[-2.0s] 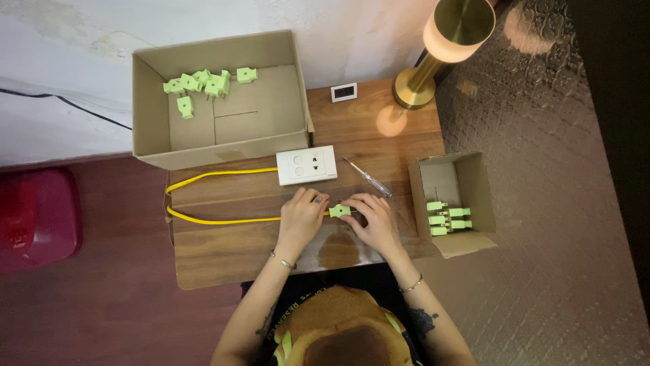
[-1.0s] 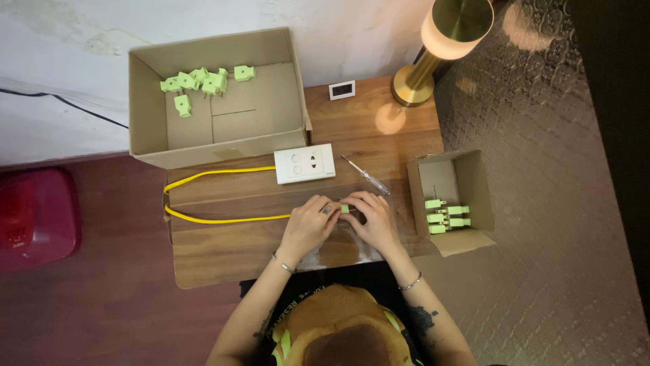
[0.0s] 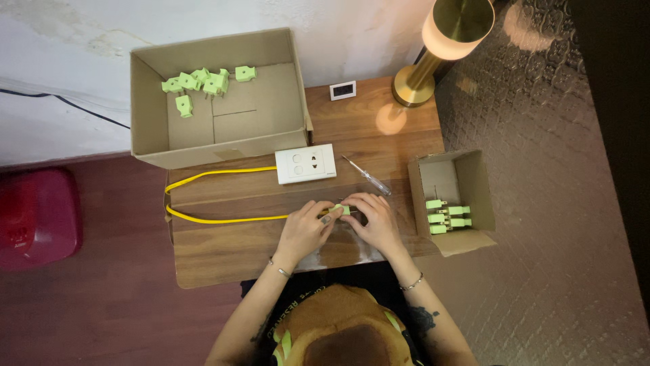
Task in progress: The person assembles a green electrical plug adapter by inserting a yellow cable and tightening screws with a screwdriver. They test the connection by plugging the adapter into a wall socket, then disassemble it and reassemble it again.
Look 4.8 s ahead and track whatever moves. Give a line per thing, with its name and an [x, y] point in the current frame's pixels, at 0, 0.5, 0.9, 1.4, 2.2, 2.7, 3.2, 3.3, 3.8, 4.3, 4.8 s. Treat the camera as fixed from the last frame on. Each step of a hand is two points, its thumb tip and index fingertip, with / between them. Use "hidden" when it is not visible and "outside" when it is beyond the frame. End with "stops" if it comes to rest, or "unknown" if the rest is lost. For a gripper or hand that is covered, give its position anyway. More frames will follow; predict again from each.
green electrical plug: [342, 210] [343, 213] [339, 201] [333, 185] [343, 192] [345, 194] [341, 187] stops
clear-handled screwdriver: [370, 178] [370, 178] [370, 178] [370, 178] [370, 178] [370, 178] [370, 178] [368, 177] [369, 187] [368, 212] [364, 213]
left hand: [332, 221]/[336, 215] [334, 222]/[338, 216] [336, 213]/[337, 201] [333, 193]/[332, 186] [343, 202]/[342, 191] [344, 205]/[345, 194] [338, 197]/[338, 189] stops
right hand: [341, 218]/[342, 204] [342, 223]/[345, 203] [362, 200]/[358, 189] [342, 203]/[344, 196] [350, 197]/[352, 197] [348, 197]/[354, 196] [367, 191]/[368, 183] [371, 187]/[374, 177] [370, 195]/[376, 192] [368, 219]/[369, 215] [363, 220]/[364, 214]

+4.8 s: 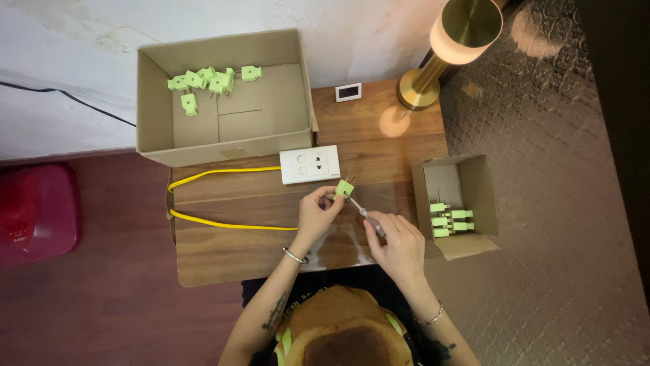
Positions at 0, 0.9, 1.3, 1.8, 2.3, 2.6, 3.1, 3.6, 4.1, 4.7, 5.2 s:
right hand: [367, 223]/[368, 218] [366, 222]/[369, 216] [367, 220]/[369, 214] [373, 215]/[376, 206] [368, 214]/[374, 201] [374, 214]/[375, 204] [366, 215]/[375, 205] [371, 216]/[375, 213] [370, 215]/[376, 206] [369, 212]/[374, 211] [370, 213]/[374, 212]

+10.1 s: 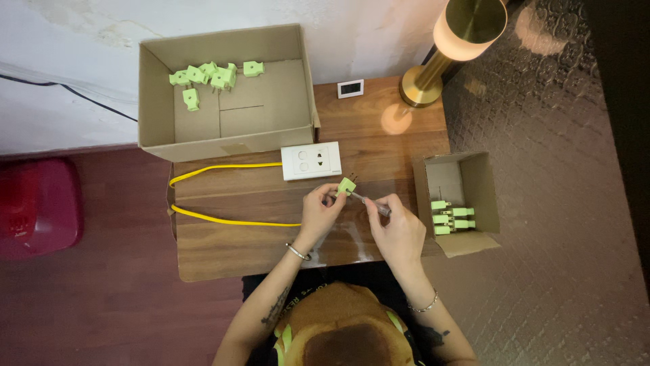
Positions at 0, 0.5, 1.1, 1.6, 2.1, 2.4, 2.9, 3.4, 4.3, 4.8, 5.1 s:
clear-handled screwdriver: [372, 203] [371, 205] [371, 202] [370, 202] [371, 203] [371, 203] [370, 201] [371, 201] [371, 202] [374, 204] [381, 189]
right hand: [369, 205]/[379, 209] [369, 210]/[373, 205] [368, 206]/[374, 205] [368, 203]/[377, 209] [370, 208]/[375, 206] [369, 208]/[374, 206] [366, 204]/[375, 205] [368, 202]/[377, 207] [370, 205]/[379, 209] [377, 206]/[381, 208] [384, 197]/[388, 193]

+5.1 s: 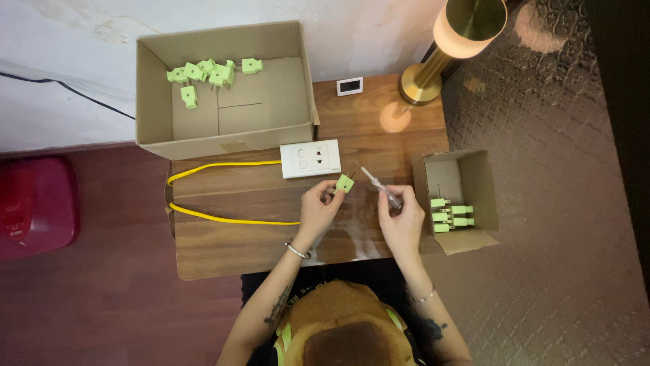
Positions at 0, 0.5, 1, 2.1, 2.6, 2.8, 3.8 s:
green electrical plug: [344, 184] [345, 183] [346, 184] [328, 151] [319, 154] stops
yellow cable: [223, 220] [223, 219] [222, 220] [219, 187] stops
left hand: [341, 192]/[341, 184] [341, 193]/[342, 185] [343, 193]/[341, 185] [311, 173]/[297, 162] [314, 169]/[302, 150] stops
right hand: [383, 195]/[387, 191] [375, 191]/[383, 189] [367, 196]/[365, 189] [323, 158]/[321, 146] [313, 160]/[317, 148] stops

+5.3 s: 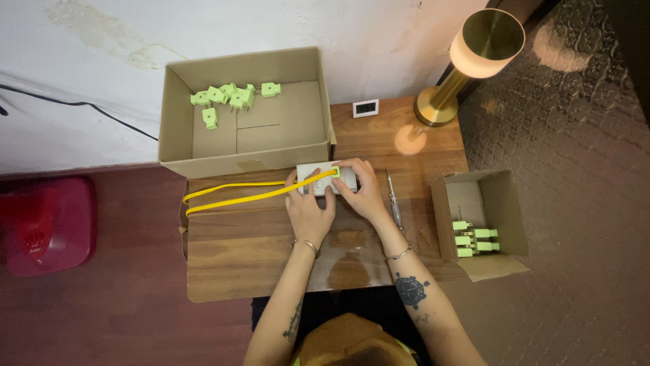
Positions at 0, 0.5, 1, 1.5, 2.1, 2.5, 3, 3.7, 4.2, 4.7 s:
left hand: [330, 188]/[318, 170] [331, 187]/[319, 171] [329, 188]/[317, 170] [316, 182]/[304, 172] [316, 184]/[306, 174] [313, 184]/[308, 176] [331, 187]/[315, 171] stops

